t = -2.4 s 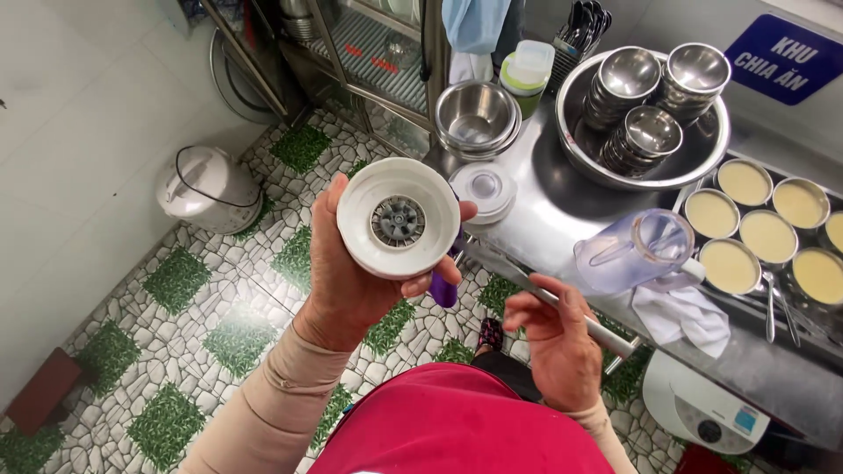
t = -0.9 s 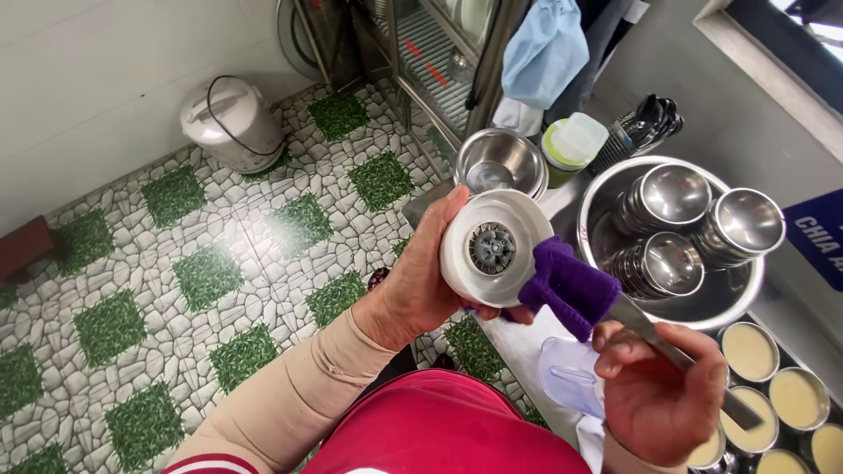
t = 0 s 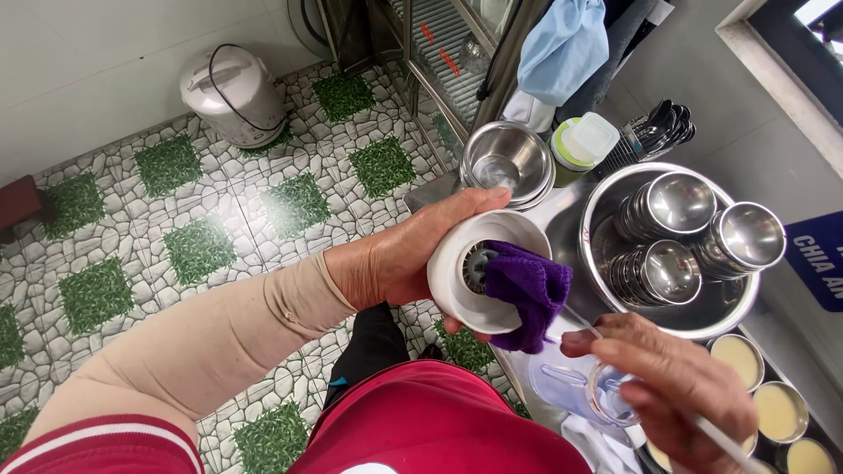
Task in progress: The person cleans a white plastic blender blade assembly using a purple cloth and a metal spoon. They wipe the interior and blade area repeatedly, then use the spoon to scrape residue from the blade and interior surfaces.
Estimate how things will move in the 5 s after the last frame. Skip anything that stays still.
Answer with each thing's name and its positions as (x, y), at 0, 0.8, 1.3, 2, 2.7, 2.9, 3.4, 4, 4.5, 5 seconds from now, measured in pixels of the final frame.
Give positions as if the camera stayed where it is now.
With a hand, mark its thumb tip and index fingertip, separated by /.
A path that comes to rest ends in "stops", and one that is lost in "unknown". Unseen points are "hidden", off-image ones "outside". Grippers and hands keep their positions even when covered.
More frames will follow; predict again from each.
white plastic blender blade assembly: (485, 270) (494, 247) (478, 250) (471, 259) (469, 270) (467, 264) (467, 258) (475, 261) (463, 261) (468, 269)
purple cloth: (528, 290) (538, 266) (515, 270) (515, 271) (509, 299) (518, 285) (506, 268) (515, 274) (509, 279) (517, 281)
long flat metal utensil: (645, 382) (635, 322) (598, 358) (600, 335) (614, 322) (602, 317) (581, 344) (604, 345) (593, 309) (594, 303)
left hand: (505, 193)/(541, 271) (473, 214)/(541, 217) (467, 195)/(531, 230) (444, 214)/(530, 221) (453, 223)/(541, 236) (440, 218)/(532, 227) (448, 209)/(517, 219) (460, 209)/(521, 233) (443, 203)/(528, 233) (450, 209)/(534, 239)
right hand: (623, 395)/(597, 346) (650, 336)/(615, 300) (608, 360)/(574, 330) (623, 345)/(589, 315) (644, 323)/(605, 304) (635, 327)/(601, 300) (603, 361)/(565, 330) (620, 353)/(588, 319) (622, 315)/(589, 292) (624, 306)/(594, 290)

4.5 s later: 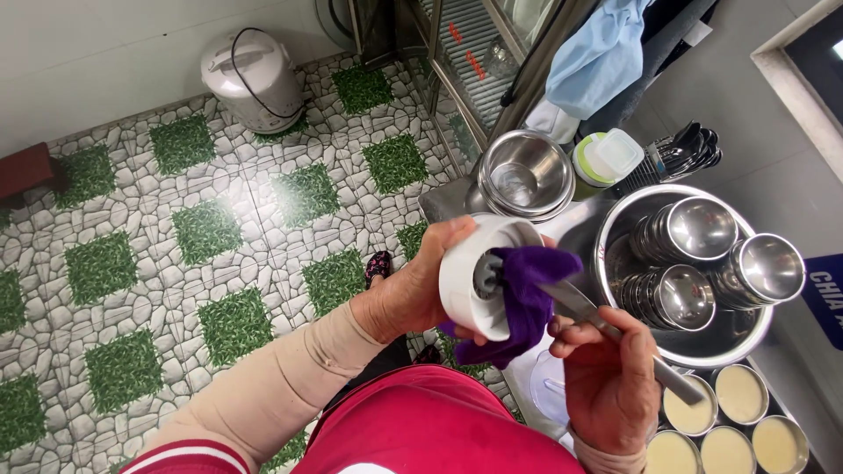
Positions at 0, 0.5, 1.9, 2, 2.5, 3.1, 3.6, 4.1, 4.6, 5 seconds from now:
white plastic blender blade assembly: (486, 275) (490, 284) (496, 273) (500, 263) (491, 269) (482, 290) (485, 284) (486, 271) (486, 275) (478, 260)
purple cloth: (524, 294) (532, 296) (530, 275) (534, 266) (525, 296) (518, 300) (525, 293) (525, 288) (524, 288) (519, 269)
long flat metal utensil: (610, 332) (610, 325) (633, 376) (604, 384) (642, 343) (642, 337) (642, 321) (639, 313) (628, 296) (628, 331)
left hand: (473, 216)/(553, 252) (478, 223)/(558, 257) (493, 253)/(533, 225) (494, 256)/(521, 208) (478, 216)/(545, 243) (479, 227)/(540, 270) (483, 218)/(529, 266) (487, 207)/(532, 269) (487, 208)/(527, 251) (454, 178)/(528, 230)
right hand: (639, 340)/(607, 314) (641, 330)/(611, 312) (650, 379)/(611, 367) (603, 388)/(569, 348) (657, 346)/(613, 318) (655, 338)/(610, 324) (660, 320)/(618, 307) (662, 313)/(621, 297) (652, 299)/(613, 287) (629, 326)/(589, 305)

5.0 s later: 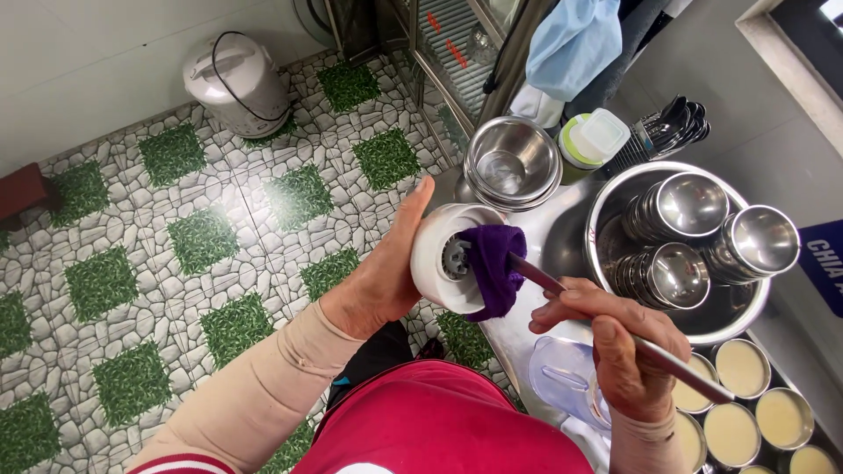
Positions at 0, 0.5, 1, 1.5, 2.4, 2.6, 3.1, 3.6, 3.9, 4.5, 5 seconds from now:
white plastic blender blade assembly: (456, 258) (461, 252) (468, 264) (465, 262) (465, 255) (463, 278) (466, 253) (461, 255) (460, 255) (473, 271) (482, 266)
purple cloth: (495, 266) (497, 267) (499, 288) (505, 271) (501, 261) (497, 286) (514, 252) (508, 274) (509, 263) (510, 286) (517, 277)
long flat metal utensil: (606, 324) (557, 365) (610, 331) (601, 273) (602, 311) (614, 298) (630, 309) (617, 306) (613, 324) (642, 318) (641, 304)
left hand: (426, 176)/(506, 225) (457, 198)/(495, 208) (458, 205)/(475, 224) (469, 195)/(501, 221) (452, 192)/(487, 220) (472, 216)/(493, 233) (447, 210)/(502, 216) (446, 196)/(508, 229) (444, 189)/(512, 234) (472, 218)/(516, 249) (479, 206)/(534, 256)
right hand: (606, 319)/(567, 298) (544, 360)/(519, 327) (602, 325)/(585, 313) (630, 269)/(586, 261) (610, 306)/(576, 286) (627, 291)/(584, 279) (637, 298)/(597, 283) (630, 303)/(592, 286) (614, 325)/(577, 305) (642, 304)/(593, 294) (644, 296)/(597, 280)

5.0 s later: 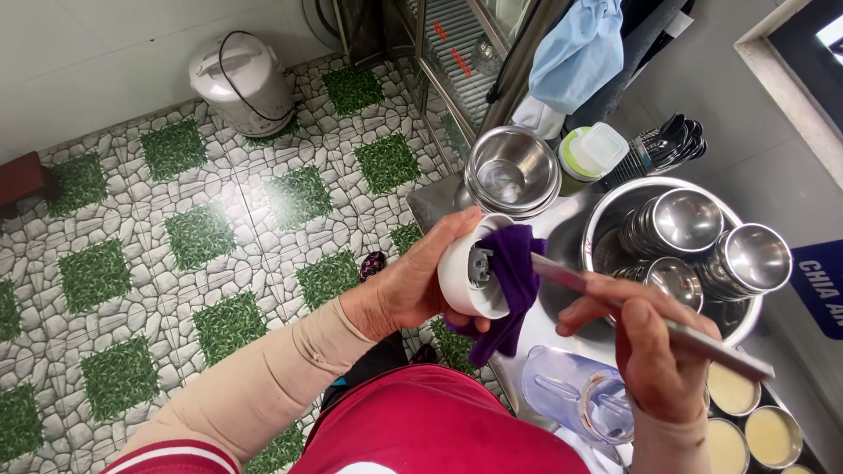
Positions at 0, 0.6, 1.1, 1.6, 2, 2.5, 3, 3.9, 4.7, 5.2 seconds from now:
white plastic blender blade assembly: (478, 267) (477, 274) (468, 270) (476, 281) (477, 259) (451, 222) (450, 225) (474, 263) (461, 272) (458, 275)
purple cloth: (512, 279) (519, 282) (516, 278) (550, 280) (539, 279) (522, 279) (514, 290) (540, 278) (509, 282) (494, 290)
long flat metal utensil: (632, 309) (604, 284) (632, 308) (603, 292) (606, 305) (600, 318) (599, 318) (610, 324) (615, 345) (600, 399)
left hand: (477, 208)/(529, 259) (468, 211)/(531, 256) (456, 210)/(517, 247) (465, 230)/(521, 253) (463, 202)/(523, 240) (421, 164)/(495, 214) (417, 170)/(496, 215) (445, 215)/(502, 242) (458, 201)/(510, 276) (478, 204)/(496, 243)
right hand: (635, 301)/(590, 285) (636, 280)/(600, 271) (658, 306)/(613, 295) (635, 288)/(615, 286) (640, 302)/(613, 297) (630, 311)/(601, 305) (628, 316)/(612, 313) (643, 327)/(615, 314) (635, 365)/(591, 324) (577, 396)/(546, 354)

